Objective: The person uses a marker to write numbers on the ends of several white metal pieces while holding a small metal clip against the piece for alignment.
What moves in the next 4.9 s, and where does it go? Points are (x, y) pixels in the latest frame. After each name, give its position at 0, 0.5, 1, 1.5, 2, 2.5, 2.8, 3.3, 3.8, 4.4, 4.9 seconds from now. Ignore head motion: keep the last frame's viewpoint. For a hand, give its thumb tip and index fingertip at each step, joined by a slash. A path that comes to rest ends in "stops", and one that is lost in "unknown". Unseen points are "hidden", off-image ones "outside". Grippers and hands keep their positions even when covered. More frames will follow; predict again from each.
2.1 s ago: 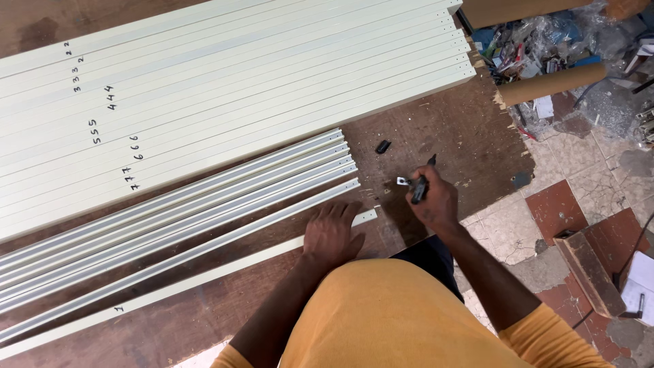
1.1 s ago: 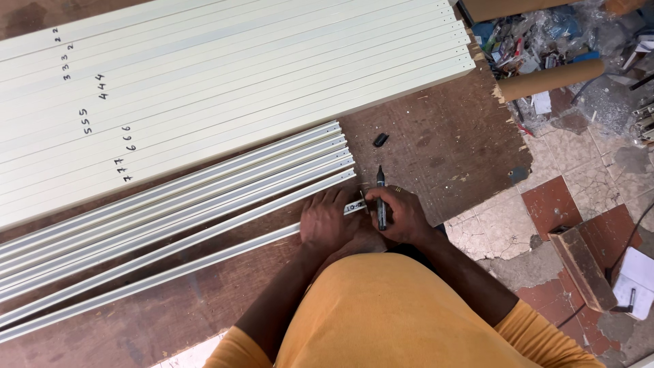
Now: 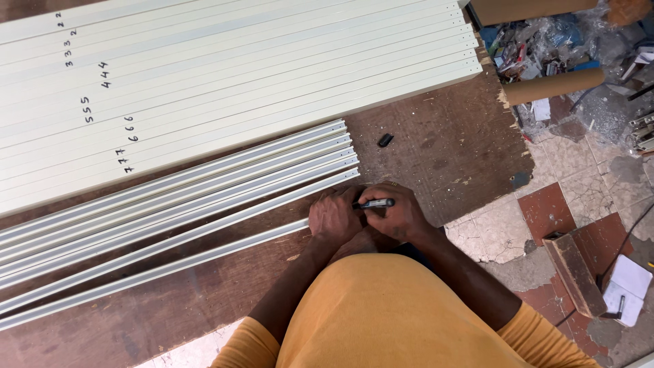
black marker pen: (375, 203) (379, 203) (430, 187) (397, 143) (372, 189) (382, 195) (371, 210) (387, 149) (368, 158) stops
black marker cap: (385, 140) (385, 140) (385, 140) (387, 142) (345, 183) (353, 187) hidden hidden hidden hidden hidden
small metal clip: (357, 205) (356, 205) (412, 185) (413, 182) stops
white metal strip: (179, 265) (175, 266) (179, 264) (186, 259) (178, 260) (178, 260) (178, 260) (178, 260) (175, 255) (184, 285) (217, 268)
pair of white metal strips: (174, 235) (174, 235) (174, 236) (182, 245) (175, 246) (175, 246) (175, 246) (175, 246) (171, 241) (178, 272) (211, 255)
left hand: (358, 213)/(356, 194) (353, 211)/(353, 186) (323, 200)/(315, 173) (342, 215)/(337, 189) (348, 187)/(346, 174) (350, 194)/(351, 177) (387, 225)/(360, 176) (348, 204)/(333, 188) (239, 241)/(213, 212) (252, 225)/(251, 220) (271, 260)/(264, 214)
right hand: (368, 211)/(365, 199) (373, 202)/(373, 188) (416, 195)/(423, 179) (385, 147)/(392, 131) (357, 192)/(357, 170) (366, 195)/(367, 184) (357, 213)/(361, 189) (378, 162)/(394, 164) (367, 203)/(379, 165) (355, 205)/(343, 173) (348, 236)/(337, 199)

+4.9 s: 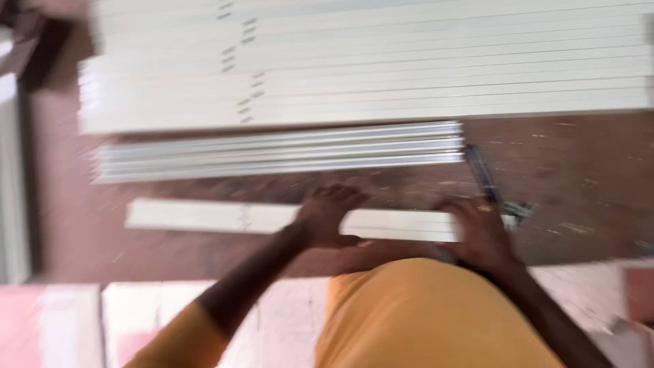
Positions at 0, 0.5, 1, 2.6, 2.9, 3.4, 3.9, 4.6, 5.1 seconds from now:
white metal strip: (317, 230) (310, 162) (317, 103) (317, 103) (317, 103) (317, 103) (317, 103) hidden hidden
pair of white metal strips: (317, 217) (309, 145) (317, 88) (317, 88) (317, 88) (317, 88) (317, 88) hidden hidden
bundle of four white metal strips: (276, 153) (276, 153) (274, 159) (97, 245) (25, 220) hidden hidden hidden hidden
left hand: (359, 241)/(365, 196) (338, 175)/(341, 131) (364, 116)/(362, 72) (91, 343)/(46, 344) (14, 321)/outside (156, 179)/(116, 145) outside outside/(131, 359) outside
right hand: (437, 248)/(439, 207) (466, 197)/(478, 159) (434, 183)/(439, 147) (399, 234)/(386, 220) (344, 267)/(339, 246) (378, 336)/(388, 319) outside outside outside

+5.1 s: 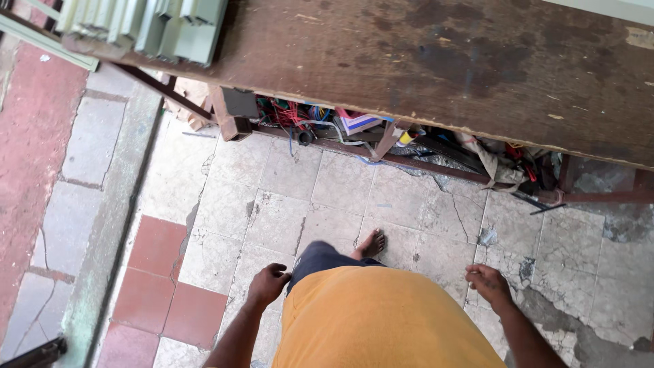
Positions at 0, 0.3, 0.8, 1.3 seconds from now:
left hand: (290, 274)/(283, 268) (300, 295)/(294, 286) outside (293, 355)/(290, 348)
right hand: (457, 271)/(457, 266) (431, 278)/(439, 283) (439, 313)/(445, 309) (411, 331)/(426, 328)

